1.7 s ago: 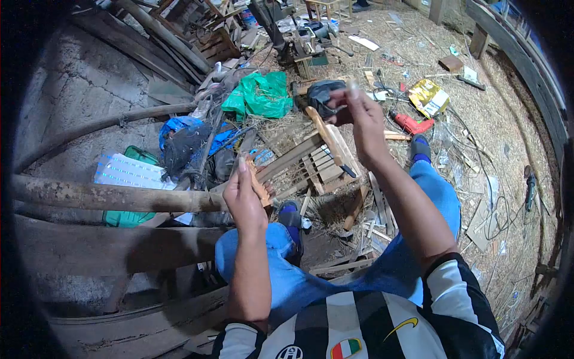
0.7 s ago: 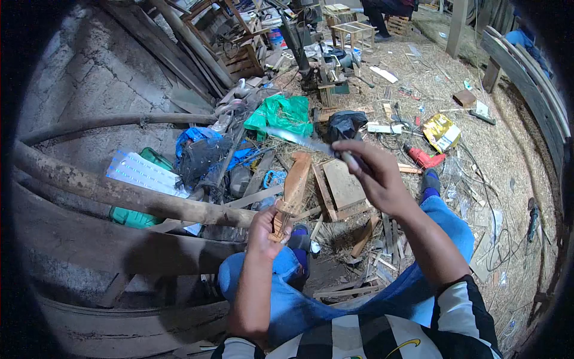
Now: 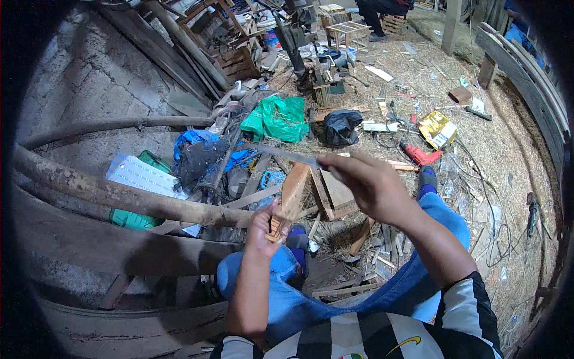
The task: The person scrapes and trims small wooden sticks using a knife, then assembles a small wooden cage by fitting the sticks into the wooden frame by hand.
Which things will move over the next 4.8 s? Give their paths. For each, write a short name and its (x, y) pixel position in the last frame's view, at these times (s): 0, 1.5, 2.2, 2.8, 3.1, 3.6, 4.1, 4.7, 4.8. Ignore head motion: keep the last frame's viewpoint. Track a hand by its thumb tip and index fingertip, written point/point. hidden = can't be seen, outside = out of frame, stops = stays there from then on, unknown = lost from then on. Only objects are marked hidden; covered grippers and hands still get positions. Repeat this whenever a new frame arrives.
small wooden cage frame with bars: (288, 199) (285, 168) (309, 168) (308, 178) (307, 184) (316, 190) (329, 190) stops
black-handled knife: (305, 160) (338, 180) (338, 180) (338, 180) (335, 178) (343, 167) stops
left hand: (269, 206)/(284, 199) (248, 170)/(251, 166) (282, 170)/(286, 169) (289, 192)/(289, 191) (289, 200)/(287, 200) (303, 207)/(300, 208) (323, 208)/(319, 209) (324, 203)/(321, 203) (318, 199)/(316, 199)
right hand: (345, 168)/(334, 152) (370, 185)/(374, 182) (376, 193)/(377, 194) (353, 187)/(356, 189) (346, 196)/(351, 193) (353, 180)/(358, 180) (363, 184)/(366, 184) (348, 204)/(351, 205) (349, 205)/(351, 207)

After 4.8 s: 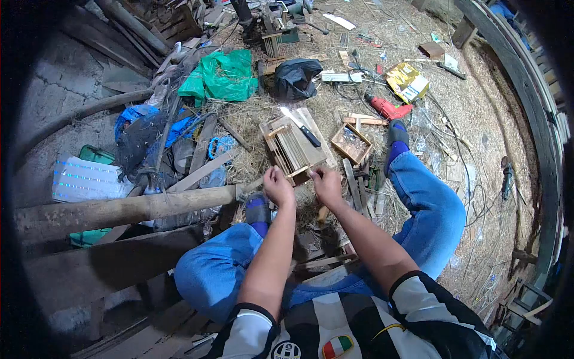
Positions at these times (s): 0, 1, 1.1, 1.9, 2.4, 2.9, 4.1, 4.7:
left hand: (275, 167)/(272, 167) (288, 141)/(285, 126) (288, 141)/(286, 126) (288, 140)/(286, 128) (287, 140)/(287, 127) (285, 140)/(286, 126) (282, 145)/(278, 132) (282, 144)/(277, 130)
right hand: (312, 173)/(315, 174) (311, 174)/(314, 175) (310, 173)/(315, 175) (310, 170)/(310, 174) (314, 168)/(314, 172) (308, 171)/(306, 176) (304, 174)/(303, 177) (304, 173)/(301, 176)

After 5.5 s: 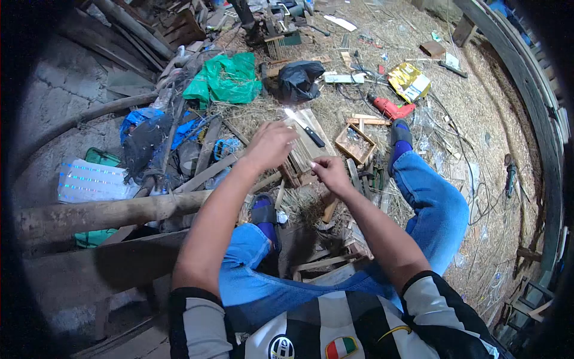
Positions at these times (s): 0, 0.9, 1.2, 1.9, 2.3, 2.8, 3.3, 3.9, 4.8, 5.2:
black-handled knife: (306, 128) (306, 128) (306, 128) (306, 128) (306, 128) (306, 128) (306, 128) (304, 128) (310, 83) (330, 78)
thin wooden stick: hidden (298, 159) (297, 156) (301, 153) (302, 155) (314, 176) (214, 196) (205, 200) (280, 175) (298, 168)
left hand: (293, 146)/(296, 137) (288, 165)/(293, 159) (287, 163)/(290, 156) (291, 161)/(294, 158) (296, 160)/(295, 158) (307, 185)/(310, 179) (209, 157)/(215, 147) (191, 146)/(195, 131) (288, 136)/(284, 115) (301, 140)/(305, 129)
right hand: (311, 164)/(310, 165) (310, 161)/(308, 155) (306, 158)/(304, 151) (312, 156)/(310, 150) (316, 156)/(311, 151) (324, 174)/(322, 174) (313, 152)/(323, 146) (312, 143)/(320, 133) (291, 123)/(296, 131) (316, 101)/(315, 115)

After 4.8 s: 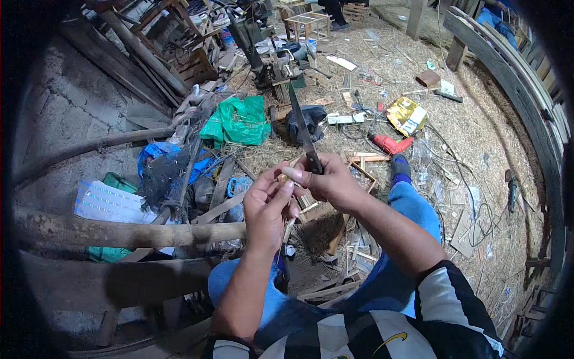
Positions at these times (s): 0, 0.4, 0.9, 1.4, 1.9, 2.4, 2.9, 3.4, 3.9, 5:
black-handled knife: (306, 139) (324, 129) (322, 125) (302, 147) (288, 171) (290, 174) (291, 172) (295, 169) (297, 167) (297, 153)
thin wooden stick: (283, 211) (297, 205) (303, 206) (292, 188) (277, 185) (277, 188) (284, 186) (285, 183) (286, 185) (284, 178)
left hand: (289, 181)/(287, 165) (299, 184)/(303, 175) (308, 189)/(310, 181) (291, 193)/(292, 181) (274, 196)/(274, 181) (274, 200)/(272, 182) (280, 199)/(282, 184) (280, 196)/(284, 183) (282, 199)/(284, 185) (277, 195)/(284, 179)
right hand: (290, 173)/(295, 178) (310, 153)/(311, 163) (311, 148)/(316, 157) (320, 159)/(320, 154) (312, 179)/(312, 165) (313, 175)/(314, 167) (315, 173)/(315, 165) (314, 167)/(316, 161) (312, 171)/(315, 169) (314, 157)/(313, 158)

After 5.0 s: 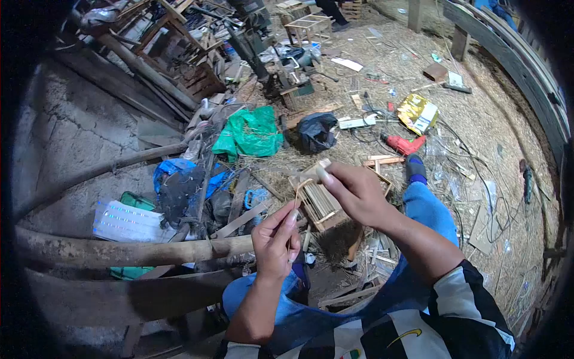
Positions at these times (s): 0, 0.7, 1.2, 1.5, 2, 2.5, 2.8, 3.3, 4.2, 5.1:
black-handled knife: (307, 176) (299, 192) (301, 188) (304, 181) (307, 163) (308, 168) (299, 194) (288, 211) (293, 206) (328, 154)
thin wooden stick: (296, 200) (287, 202) (288, 202) (289, 199) (292, 198) (313, 204) (296, 200) (288, 199) stops
left hand: (290, 217)/(296, 201) (280, 219)/(288, 201) (279, 218)/(289, 200) (280, 220)/(291, 202) (283, 218)/(292, 201) (309, 218)/(313, 207) (289, 214)/(296, 202) (285, 215)/(289, 202) (287, 218)/(290, 205) (288, 207)/(291, 202)
right hand: (324, 179)/(323, 178) (319, 198)/(323, 191) (321, 190)/(323, 184) (322, 181)/(326, 178) (329, 167)/(332, 167) (312, 187)/(323, 191) (321, 194)/(326, 190) (313, 208)/(316, 200) (317, 194)/(321, 188) (337, 167)/(339, 163)

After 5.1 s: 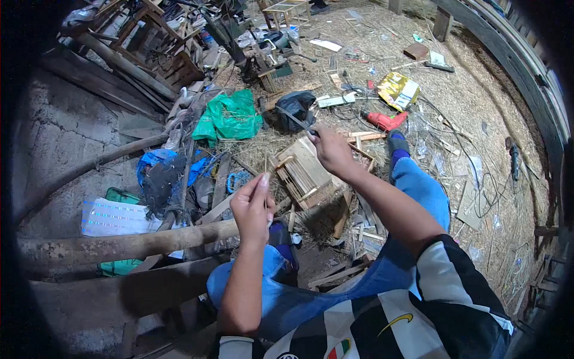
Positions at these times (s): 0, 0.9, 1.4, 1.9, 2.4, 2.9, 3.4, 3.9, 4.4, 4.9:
small wooden cage frame with bars: (295, 179) (295, 179) (295, 179) (295, 179) (299, 176) (300, 178) (300, 174) (310, 217) (325, 226) (328, 227)
black-handled knife: (303, 125) (313, 165) (313, 164) (314, 162) (314, 161) (314, 161) (314, 161) hidden hidden hidden
thin wooden stick: (266, 172) (277, 175) (279, 174) (290, 175) hidden hidden hidden (316, 178) (306, 189) (305, 190)
left hand: (265, 179)/(268, 175) (278, 178)/(279, 179) (276, 175)/(278, 176) (290, 167)/(292, 172) (285, 158)/(283, 156) (288, 162)/(289, 159) (271, 161)/(274, 149) (263, 196)/(258, 177) (282, 197)/(280, 180) (283, 199)/(284, 179)
right hand: (314, 139)/(316, 135) (320, 170)/(324, 166) (294, 175)/(290, 163) (306, 182)/(297, 178) (300, 133)/(303, 133) (292, 136)/(298, 141) (303, 139)/(311, 146) (313, 173)/(324, 178) (320, 192)/(324, 189) (320, 192)/(324, 188)

